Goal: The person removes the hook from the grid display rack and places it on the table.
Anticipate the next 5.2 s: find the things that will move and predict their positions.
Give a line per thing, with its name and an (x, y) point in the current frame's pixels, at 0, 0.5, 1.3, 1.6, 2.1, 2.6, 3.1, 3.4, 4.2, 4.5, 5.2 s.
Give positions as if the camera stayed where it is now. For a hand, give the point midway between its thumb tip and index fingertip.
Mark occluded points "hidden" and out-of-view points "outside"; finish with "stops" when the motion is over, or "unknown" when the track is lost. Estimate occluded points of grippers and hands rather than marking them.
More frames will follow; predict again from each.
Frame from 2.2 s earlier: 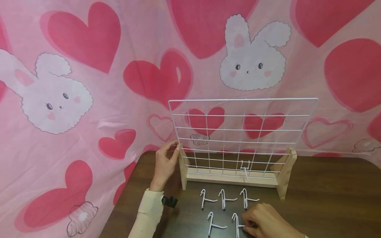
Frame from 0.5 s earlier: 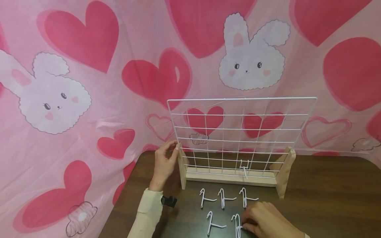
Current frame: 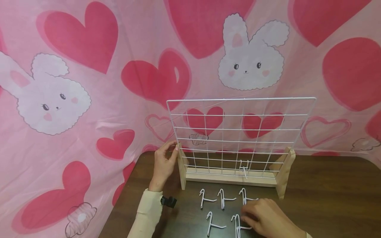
right hand: (244, 222) (242, 214) (246, 195) (249, 189) (248, 182) (243, 175) (246, 179) (247, 179) (248, 176) (249, 175) (251, 180)

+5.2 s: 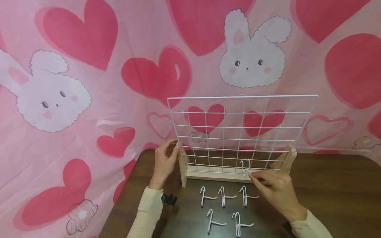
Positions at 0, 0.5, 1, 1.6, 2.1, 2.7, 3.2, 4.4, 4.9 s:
white wire hook: (246, 169) (247, 172) (247, 186) (253, 193) (256, 203) (261, 215) (264, 220) (271, 223) (271, 224)
right hand: (252, 178) (254, 183) (256, 195) (261, 206) (266, 214) (271, 222) (274, 226) (283, 230) (283, 230)

